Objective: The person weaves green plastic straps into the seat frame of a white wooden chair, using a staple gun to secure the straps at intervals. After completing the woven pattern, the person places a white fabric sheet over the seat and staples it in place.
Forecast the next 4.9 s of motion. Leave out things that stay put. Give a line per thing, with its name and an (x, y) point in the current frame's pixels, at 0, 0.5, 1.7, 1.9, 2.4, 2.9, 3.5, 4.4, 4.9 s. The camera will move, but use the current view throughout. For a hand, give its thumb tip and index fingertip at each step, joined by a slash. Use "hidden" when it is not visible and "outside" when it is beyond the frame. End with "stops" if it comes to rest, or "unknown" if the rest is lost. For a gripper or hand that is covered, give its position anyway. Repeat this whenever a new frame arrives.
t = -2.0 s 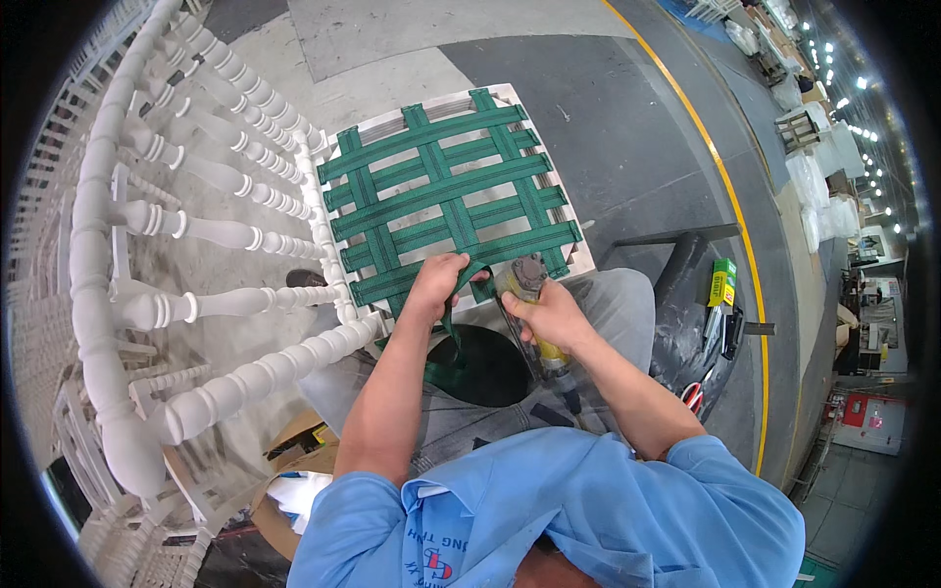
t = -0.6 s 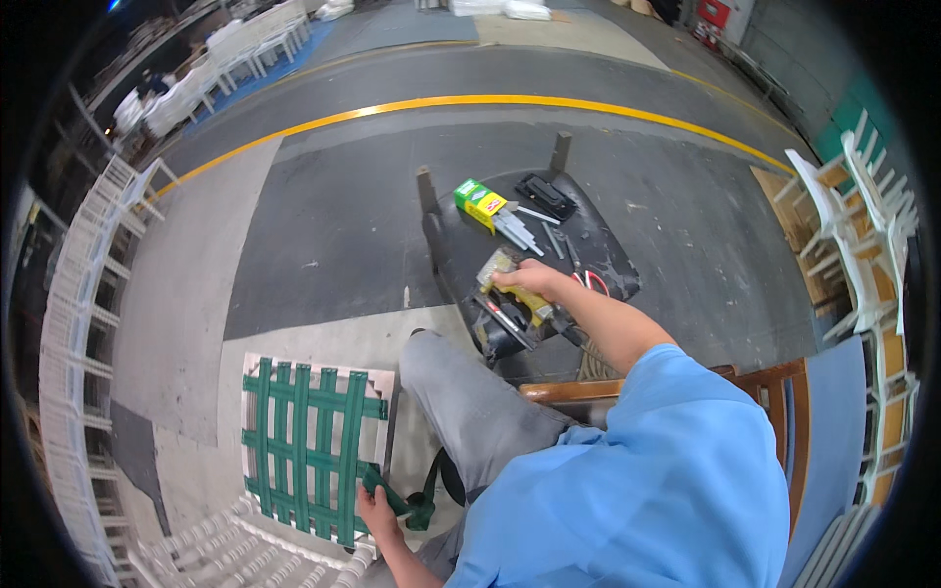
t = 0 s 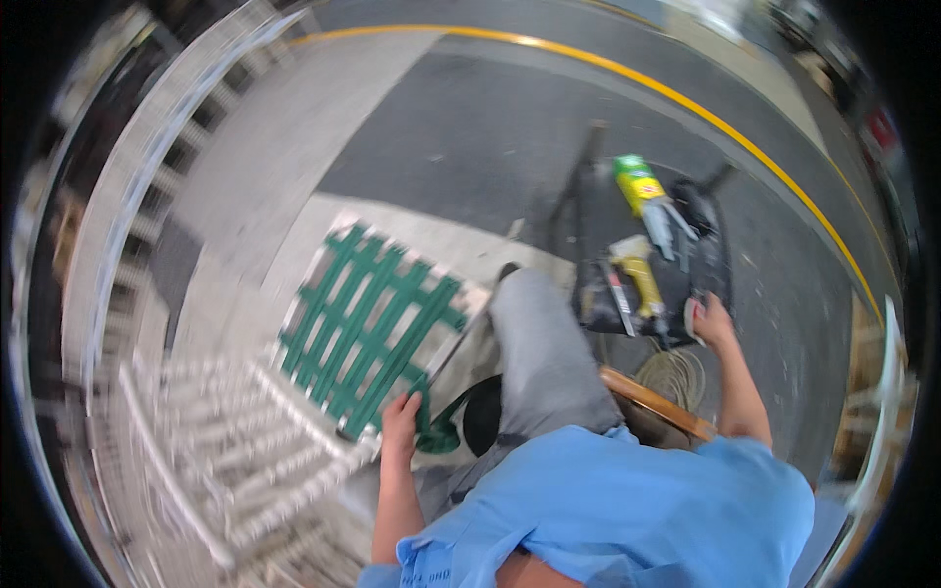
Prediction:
red and white handled scissors: (694, 304) (462, 352) (682, 294) (660, 291) (650, 313) stops
green webbing strap: (419, 397) (409, 397) (438, 407) (430, 427) (406, 392) (401, 395) (341, 363) (342, 374) (319, 355)
left hand: (416, 393)/(422, 394) (385, 384)/(397, 385) (427, 411)/(425, 409) (418, 428)/(425, 427) (381, 386)/(381, 378) (386, 398)/(381, 389) (320, 379)/(325, 362) (416, 403)/(423, 402) (305, 359)/(301, 361)
right hand: (688, 307)/(708, 288) (487, 366)/(464, 336) (680, 296)/(692, 285) (655, 269)/(666, 253) (436, 302)/(429, 291) (362, 388)/(372, 388) (339, 357)/(335, 351) (305, 345)/(310, 346) (314, 344)/(305, 340)

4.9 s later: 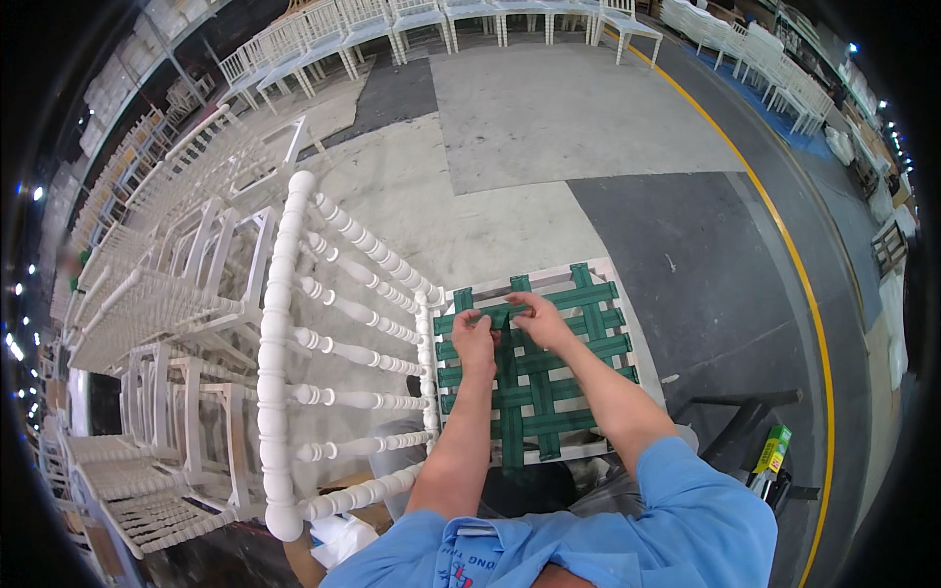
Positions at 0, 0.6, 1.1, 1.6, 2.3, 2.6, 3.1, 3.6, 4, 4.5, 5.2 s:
yellow pneumatic staple gun: (720, 506) (720, 506) (720, 506) (720, 506) (720, 506) (719, 514) (746, 459) (534, 285) (517, 293) (519, 292) (504, 295)
green webbing strap: (501, 323) (500, 324) (496, 319) (493, 312) (513, 379) (513, 380) (510, 380) (516, 387) (519, 388) (506, 341) (497, 343)
left hand: (487, 312)/(479, 307) (486, 304)/(491, 312) (485, 307)/(479, 299) (496, 314)/(487, 292) (510, 303)/(497, 282) (510, 302)/(497, 281) (501, 301)/(494, 283) (505, 301)/(501, 284) (502, 303)/(498, 286) (523, 371)/(515, 349) (520, 374)/(514, 353)
right hand: (511, 313)/(505, 300) (505, 312)/(501, 303) (501, 299)/(499, 296) (491, 285)/(492, 286) (745, 495)/(752, 499) (713, 521)/(716, 518) (733, 475)/(751, 452) (518, 266)/(524, 276) (496, 275)/(505, 284) (501, 268)/(508, 276) (484, 277)/(496, 285)

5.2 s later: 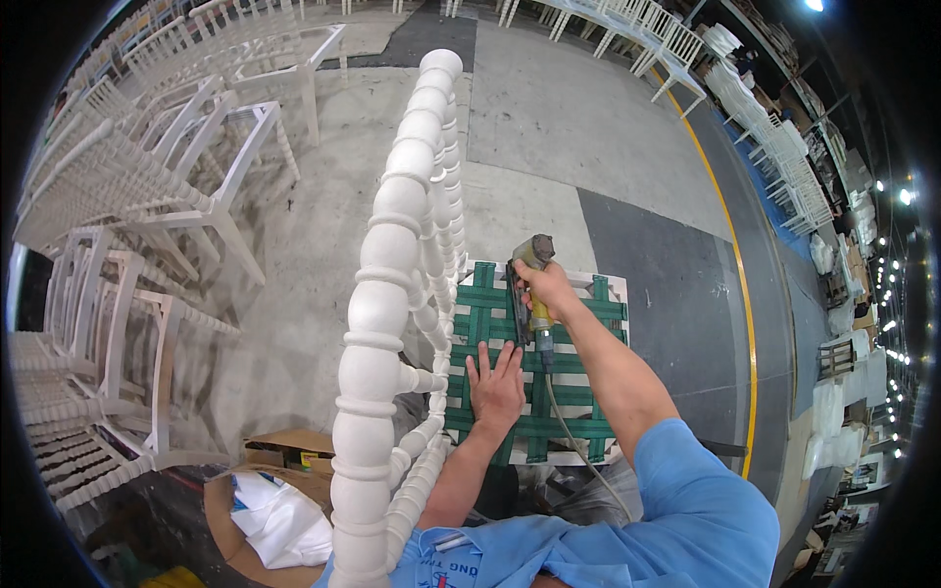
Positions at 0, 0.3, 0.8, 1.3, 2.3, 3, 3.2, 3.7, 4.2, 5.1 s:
yellow pneumatic staple gun: (534, 287) (533, 289) (545, 292) (707, 452) (651, 540) (651, 540) (651, 540) (651, 540) (651, 540) (668, 530)
green webbing strap: (503, 332) (500, 331) (507, 333) (518, 393) (494, 425) (488, 460) (486, 451) (477, 439) (471, 442) (489, 411)
left hand: (520, 371)/(518, 348) (519, 370)/(516, 348) (519, 371)/(517, 350) (511, 380)/(510, 366) (504, 412)/(493, 406) (494, 477)/(486, 475) (491, 464)/(485, 467) (483, 415)/(499, 421) (481, 401)/(497, 407) (499, 381)/(514, 389)
right hand: (514, 261)/(520, 272) (512, 265)/(518, 275) (525, 267)/(530, 278) (719, 424)/(710, 426) (687, 494)/(692, 490) (485, 443)/(481, 447) (482, 445)/(487, 440) (463, 418)/(463, 417) (467, 406)/(467, 402) (660, 532)/(669, 518)

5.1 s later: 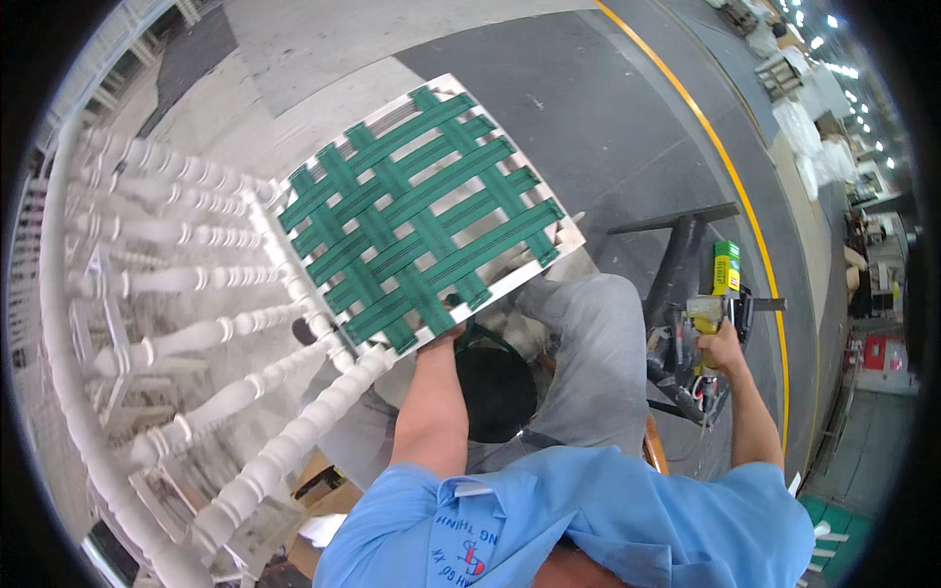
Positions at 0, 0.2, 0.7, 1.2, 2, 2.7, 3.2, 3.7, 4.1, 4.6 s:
yellow pneumatic staple gun: (704, 332) (712, 312) (500, 331) (484, 330) (555, 323) (500, 319) (494, 322) (508, 327) (724, 326) (681, 335)
green webbing strap: (437, 319) (444, 316) (453, 306) (447, 301) (444, 324) (438, 315) (438, 319) (439, 322) (426, 328) (439, 353)
left hand: (424, 285)/(444, 282) (424, 285)/(444, 282) (430, 284)/(451, 280) (429, 282)/(451, 279) (452, 338)/(454, 322) (413, 290)/(434, 291) (418, 296)/(432, 302) (417, 294)/(433, 296) (428, 326)/(408, 311) (438, 336)/(417, 317)
right hand: (697, 338)/(697, 316) (697, 315)/(701, 295) (468, 330)/(476, 325) (454, 341)/(469, 329) (530, 316)/(529, 315) (465, 324)/(474, 315) (458, 330)/(469, 316) (475, 337)/(481, 330) (730, 309)/(717, 310) (696, 324)/(695, 330)

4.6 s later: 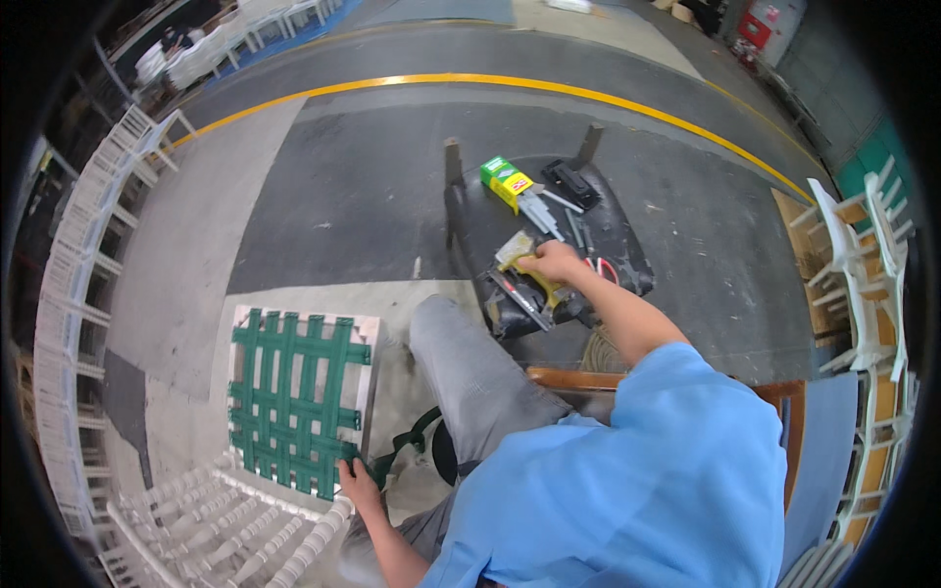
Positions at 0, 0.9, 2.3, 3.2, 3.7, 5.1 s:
red and white handled scissors: (600, 266) (443, 359) (587, 253) (583, 269) stops
green webbing strap: (368, 465) (364, 501) (294, 431) (295, 526) hidden (390, 451)
left hand: (352, 457)/(338, 455) (348, 498)/(350, 489) (264, 432)/(264, 417) (264, 520)/(264, 497) (309, 484)/(318, 463) (341, 435)/(349, 429)
right hand: (517, 260)/(532, 259) (437, 378)/(413, 344) (570, 257)/(574, 240) (364, 494)/(339, 483) unknown

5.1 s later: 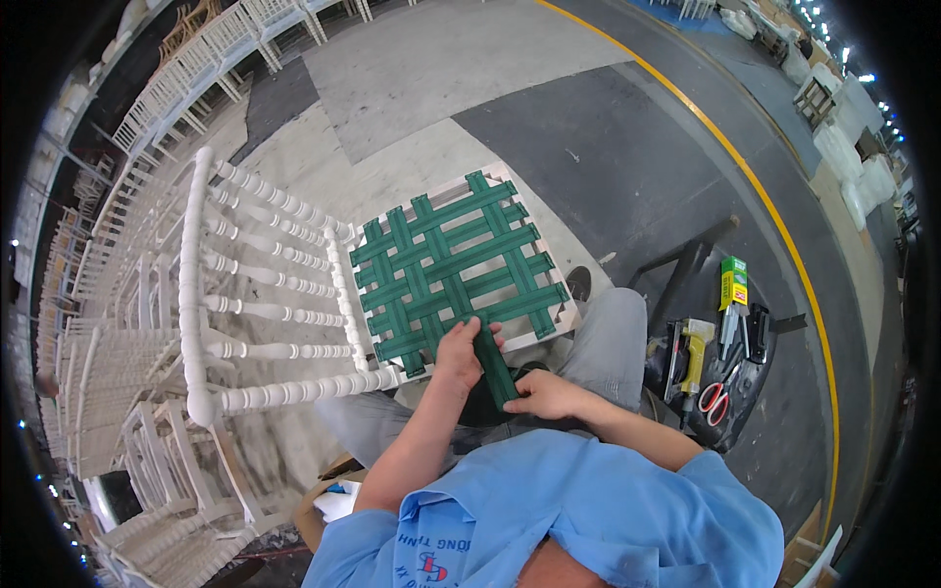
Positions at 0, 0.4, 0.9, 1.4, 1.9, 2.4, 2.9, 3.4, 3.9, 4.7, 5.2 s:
green webbing strap: (494, 365) (512, 316) (508, 321) (503, 287) (469, 242) (471, 239) (470, 224) (461, 206) (456, 203) (448, 199) (448, 202)
left hand: (474, 315)/(481, 317) (488, 295)/(492, 288) (491, 300)/(493, 288) (484, 295)/(479, 286) (441, 236)/(456, 231) (451, 233)/(461, 232) (469, 272)/(458, 260) (457, 205)/(456, 207) (456, 206)/(452, 203) (456, 211)/(446, 193) (457, 210)/(442, 192)
right hand: (506, 410)/(518, 408) (532, 316)/(528, 306) (483, 280)/(494, 291) (485, 254)/(485, 254) (474, 239)/(474, 235) (463, 228)/(468, 227) (461, 195)/(469, 201) (468, 195)/(469, 195) (466, 197)/(465, 192) (449, 186)/(450, 187) (446, 188)/(446, 187)

